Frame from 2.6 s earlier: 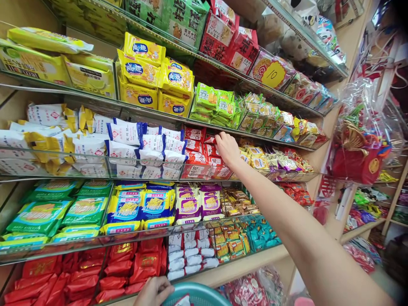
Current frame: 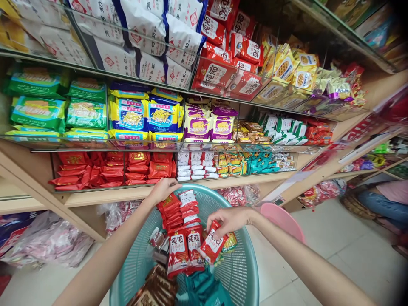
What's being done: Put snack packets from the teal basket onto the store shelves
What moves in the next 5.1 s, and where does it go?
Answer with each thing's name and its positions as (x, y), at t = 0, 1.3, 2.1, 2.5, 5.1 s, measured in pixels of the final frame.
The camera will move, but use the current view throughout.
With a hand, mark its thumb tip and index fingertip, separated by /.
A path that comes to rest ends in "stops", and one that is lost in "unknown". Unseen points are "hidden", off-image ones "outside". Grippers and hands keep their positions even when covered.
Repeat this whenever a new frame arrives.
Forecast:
teal plastic basket: (185, 263) (186, 264) (186, 263) (184, 263) (194, 224)
red and white snack packet: (214, 243) (197, 246) (196, 246) (193, 244) (195, 231)
right hand: (217, 242)/(209, 233) (197, 230)/(195, 230) (193, 274)/(184, 219) (196, 273)/(181, 227) unknown

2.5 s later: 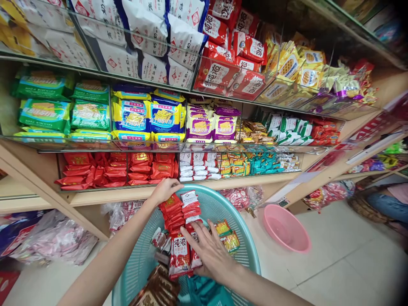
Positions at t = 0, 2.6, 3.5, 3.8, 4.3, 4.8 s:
teal plastic basket: (186, 263) (196, 224) (185, 256) (192, 232) (202, 207) (203, 200)
red and white snack packet: (195, 244) (197, 231) (196, 243) (196, 238) hidden hidden
left hand: (183, 185)/(181, 189) (184, 184)/(181, 188) (186, 187)/(182, 188) (187, 187)/(182, 188) (187, 186)/(183, 188) (191, 184)/(184, 188)

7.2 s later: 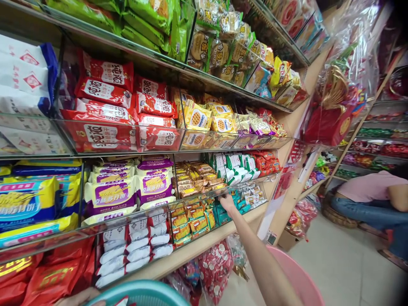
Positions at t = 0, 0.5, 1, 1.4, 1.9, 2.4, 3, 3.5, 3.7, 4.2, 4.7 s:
teal snack packet: hidden hidden (235, 195) (237, 230) hidden hidden hidden hidden hidden hidden hidden
right hand: (218, 195)/(217, 196) (226, 199)/(222, 198) (232, 199)/(230, 200) (250, 228)/(249, 229) unknown

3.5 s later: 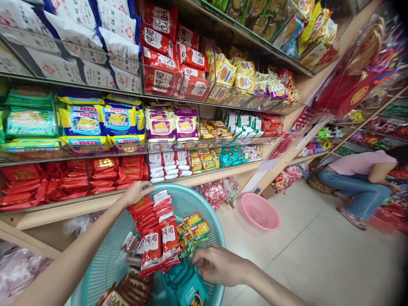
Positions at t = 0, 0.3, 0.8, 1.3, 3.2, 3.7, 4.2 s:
teal plastic basket: (149, 259) (150, 261) (150, 262) (154, 241) (158, 239) (157, 243) (155, 248)
red and white snack packet: (170, 239) (170, 240) (170, 239) (169, 238) (168, 237) (169, 238) (167, 246)
teal snack packet: (193, 293) (192, 293) (185, 295) hidden hidden hidden hidden
right hand: (205, 274)/(192, 270) (208, 282)/(188, 272) outside/(182, 269) unknown

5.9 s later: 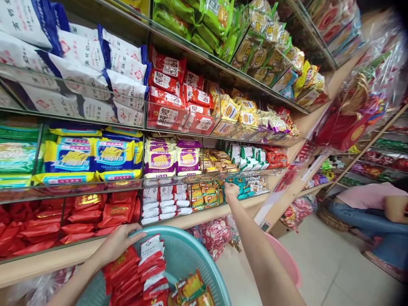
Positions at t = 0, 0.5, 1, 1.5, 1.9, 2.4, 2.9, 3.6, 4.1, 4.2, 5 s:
teal plastic basket: (159, 281) (150, 304) outside outside outside outside outside outside stops
red and white snack packet: (159, 300) outside outside stops
yellow and green snack packet: hidden (225, 187) (224, 234) (200, 284) (199, 284) (190, 295) outside outside outside stops
right hand: (225, 182)/(226, 185) (230, 183)/(230, 187) (237, 228)/(237, 232) (214, 270)/(218, 280) (212, 271)/(216, 280) (202, 278)/(207, 281) (213, 285)/(216, 288) (209, 278)/(209, 279) outside/(187, 289) outside/(188, 293) (197, 299)/(186, 281)

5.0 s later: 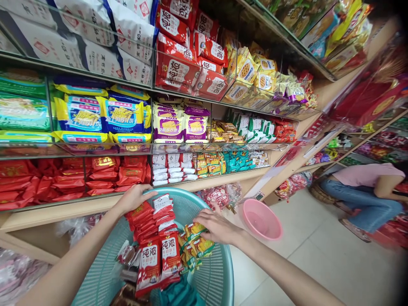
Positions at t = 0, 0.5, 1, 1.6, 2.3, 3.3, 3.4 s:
right hand: (201, 236)/(192, 225) (204, 235)/(192, 224) (185, 220)/(184, 223) (182, 231)/(185, 237) (177, 230)/(184, 237) (179, 225)/(191, 237) (180, 225)/(192, 237)

